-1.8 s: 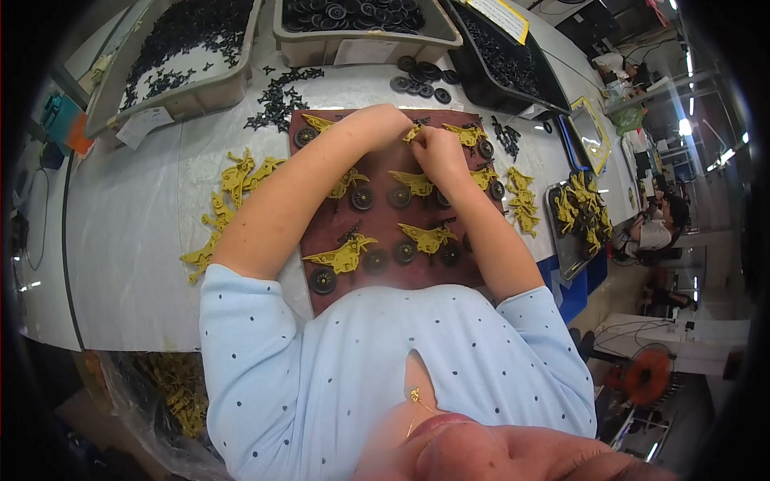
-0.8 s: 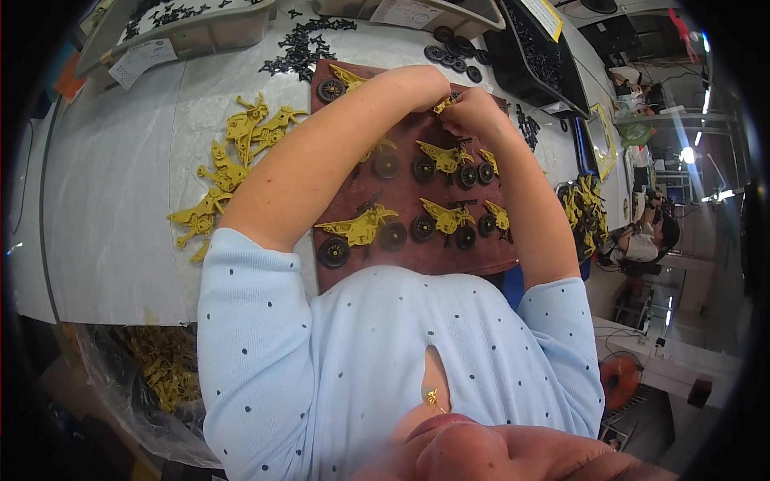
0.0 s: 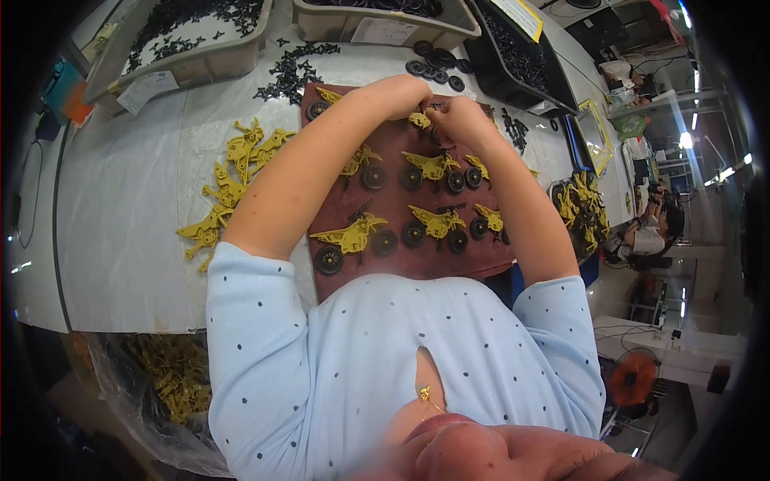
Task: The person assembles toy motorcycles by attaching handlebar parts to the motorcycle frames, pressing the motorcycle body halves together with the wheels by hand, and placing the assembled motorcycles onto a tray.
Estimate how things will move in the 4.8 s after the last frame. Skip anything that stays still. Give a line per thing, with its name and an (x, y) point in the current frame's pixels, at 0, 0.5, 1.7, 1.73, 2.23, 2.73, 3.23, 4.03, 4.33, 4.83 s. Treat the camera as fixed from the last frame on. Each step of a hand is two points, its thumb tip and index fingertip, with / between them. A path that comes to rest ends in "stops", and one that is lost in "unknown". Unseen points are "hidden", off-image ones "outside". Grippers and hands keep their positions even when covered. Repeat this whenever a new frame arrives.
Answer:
yellow toy motorcycle with black wheels: (330, 99) (330, 99) (346, 107) (345, 108) (346, 105) hidden hidden (350, 106) (356, 106) (357, 105)
small black handlebar piece: hidden (388, 89) hidden hidden hidden hidden hidden (365, 91) stops
left hand: (407, 107)/(419, 106) (383, 90)/(390, 70) (336, 103)/(330, 103) (338, 103)/(328, 104) (328, 101)/(336, 99) (333, 95)/(334, 94) (329, 96)/(330, 92) (321, 95)/(334, 89) (320, 123)/(340, 115) (297, 125)/(317, 110)
right hand: (433, 115)/(441, 125) (396, 95)/(397, 93) (361, 115)/(361, 114) (361, 116)/(361, 114) (351, 111)/(368, 100) (369, 112)/(374, 111) (365, 112)/(368, 111) (398, 104)/(390, 113) (481, 166)/(467, 166) (564, 195)/(561, 187)

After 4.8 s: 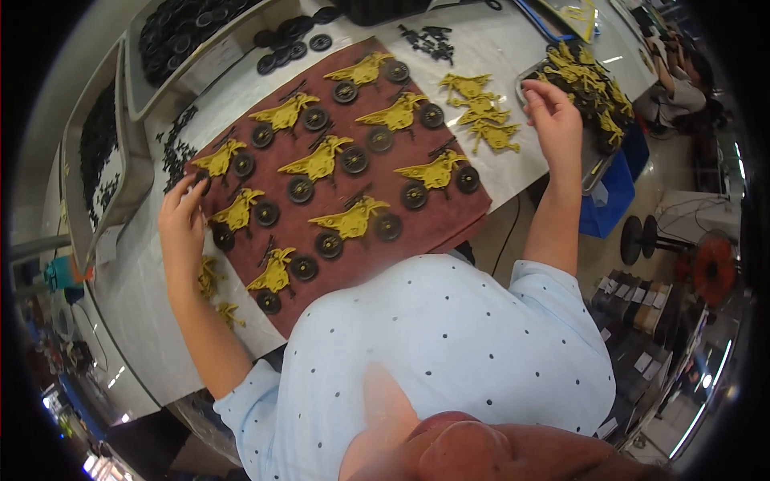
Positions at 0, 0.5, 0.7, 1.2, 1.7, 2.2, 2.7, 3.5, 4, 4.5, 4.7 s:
yellow toy motorcycle with black wheels: (436, 172) (436, 172) (436, 172) (436, 172) (440, 173) (440, 174) (442, 165) (434, 165) (449, 178) (469, 187) (467, 194)
yellow motorcycle body half: (467, 85) (450, 83) (460, 73) (451, 154) (443, 167) (441, 168) (444, 160) (435, 163) (450, 178) (467, 183) (465, 190)
left hand: (195, 206)/(201, 183) (210, 243)/(212, 219) (222, 237)/(227, 209) (386, 201)/(394, 159) (424, 193)/(431, 162) (426, 194)/(428, 166) (426, 185)/(428, 172) (426, 179)/(428, 152) (440, 189)/(448, 168) (439, 208)/(447, 184) (438, 209)/(447, 182)
right hand: (533, 91)/(526, 81) (442, 88)/(452, 69) (453, 83)/(456, 66) (487, 152)/(471, 132) (453, 169)/(454, 145) (443, 175)/(453, 149) (441, 179)/(458, 142) (445, 171)/(439, 153) (459, 180)/(454, 167) (462, 208)/(461, 167) (461, 202)/(457, 175)

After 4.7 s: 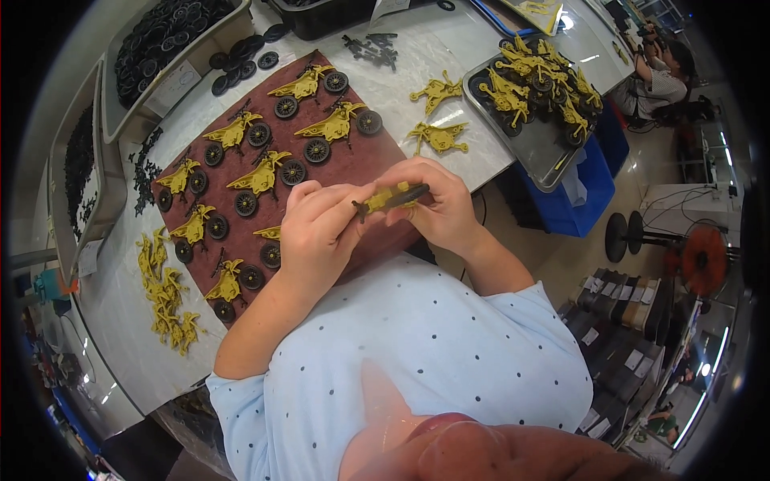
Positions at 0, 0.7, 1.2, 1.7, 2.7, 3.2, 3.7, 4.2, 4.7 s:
yellow toy motorcycle with black wheels: (392, 198) (382, 215) (377, 196) (356, 198) (510, 120) (560, 128) (568, 111) (569, 119) (569, 119)
yellow motorcycle body half: (389, 195) (383, 215) (378, 196) (358, 199) (509, 120) (560, 128) (568, 111) hidden hidden
left hand: (366, 216)/(368, 189) (346, 236)/(354, 209) (350, 248)/(330, 172) (332, 217)/(326, 185) (328, 212)/(326, 186) (316, 213)/(322, 198) (304, 221)/(310, 204) (285, 239)/(283, 212) (289, 232)/(286, 208)
right hand: (387, 207)/(381, 180) (402, 224)/(394, 187) (396, 198)/(396, 181) (395, 212)/(380, 150) (527, 124)/(529, 122) (571, 132)/(578, 147) (571, 118)/(584, 137) (484, 121)/(487, 109) (444, 132)/(441, 120)

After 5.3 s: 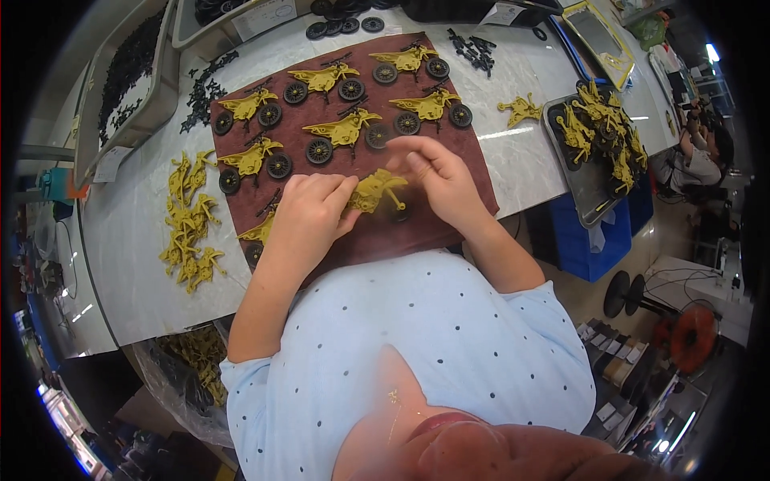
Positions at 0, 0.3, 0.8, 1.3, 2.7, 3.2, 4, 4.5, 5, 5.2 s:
yellow toy motorcycle with black wheels: (369, 198) (369, 199) (372, 197) (368, 194) (385, 166) (372, 192) (370, 195) (383, 216) (399, 209) (422, 205)
yellow motorcycle body half: (375, 189) (372, 193) (374, 192) (369, 191) (388, 162) (371, 195) (370, 195) (383, 216) (399, 208) (422, 204)
left hand: (352, 216)/(356, 180) (348, 215)/(356, 182) (351, 215)/(357, 185) (353, 209)/(353, 185) (362, 207)/(365, 171) (357, 203)/(354, 180) (333, 185)/(346, 181) (346, 184)/(372, 201) (375, 225)/(381, 197) (394, 222)/(406, 195)
right hand: (405, 162)/(387, 152) (383, 208)/(385, 173) (376, 209)/(388, 172) (385, 223)/(378, 185) (390, 174)/(381, 155) (388, 203)/(385, 168) (408, 227)/(394, 163) (408, 204)/(392, 180) (395, 226)/(396, 185) (412, 222)/(417, 190)

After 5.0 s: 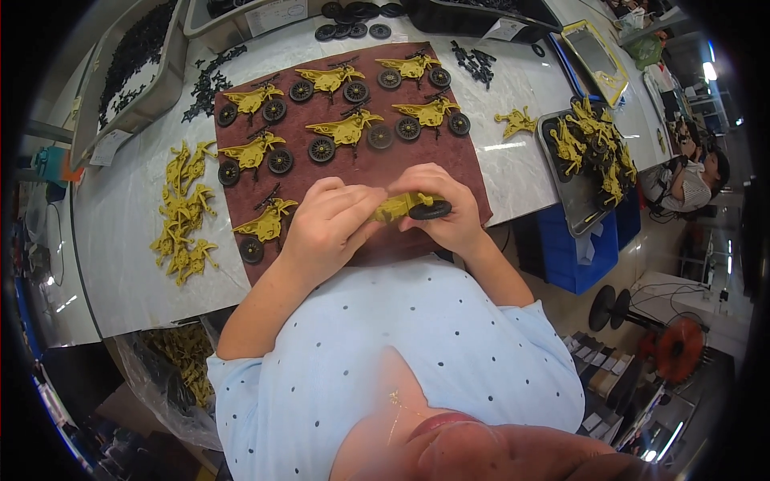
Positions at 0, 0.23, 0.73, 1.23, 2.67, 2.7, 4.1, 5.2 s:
yellow toy motorcycle with black wheels: (398, 208) (420, 206) (456, 205) (497, 175) (525, 165) stops
yellow toy motorcycle with black wheels: (267, 224) (267, 224) (267, 224) (267, 224) (226, 247) (225, 248) (239, 227) (232, 231)
yellow motorcycle body half: (398, 207) (420, 205) (456, 203) (497, 174) (525, 163) stops
yellow motorcycle body half: (517, 121) (517, 121) (517, 121) (517, 121) (284, 221) (283, 221) (295, 209) (278, 213)
left hand: (373, 224)/(381, 195) (391, 222)/(405, 195) (434, 215)/(442, 197) (401, 204)/(412, 177) (268, 250)/(257, 217) (267, 249)/(255, 217) (278, 242)/(270, 214) (267, 231)/(263, 207)
right hand: (393, 226)/(397, 185) (408, 224)/(415, 191) (433, 218)/(445, 187) (520, 190)/(508, 168) (278, 226)/(275, 210) (278, 225)/(274, 208) (287, 222)/(290, 191) (285, 213)/(273, 207)

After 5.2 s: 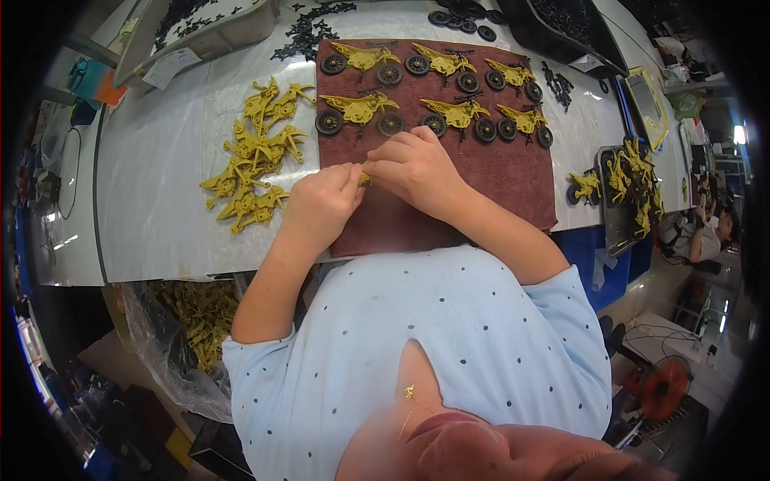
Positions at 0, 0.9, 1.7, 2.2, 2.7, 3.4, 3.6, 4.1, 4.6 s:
yellow toy motorcycle with black wheels: (365, 178) (414, 185) (474, 177) (474, 177) (488, 196) (534, 213) stops
yellow motorcycle body half: (365, 177) (385, 175) (442, 177) (443, 177) (457, 192) (500, 209) stops
left hand: (354, 192)/(359, 166) (379, 180)/(391, 154) (442, 180)/(438, 152) (434, 175)/(434, 157) (449, 215)/(466, 182) (489, 218)/(508, 203) (486, 219)/(512, 202) (490, 222)/(513, 201) (497, 222)/(511, 199)
right hand: (381, 178)/(372, 169) (420, 183)/(424, 183) (463, 198)/(467, 158) (472, 181)/(472, 158) (487, 164)/(469, 189) (532, 195)/(516, 201) (532, 197)/(515, 203) (530, 190)/(508, 204) (517, 189)/(504, 209)

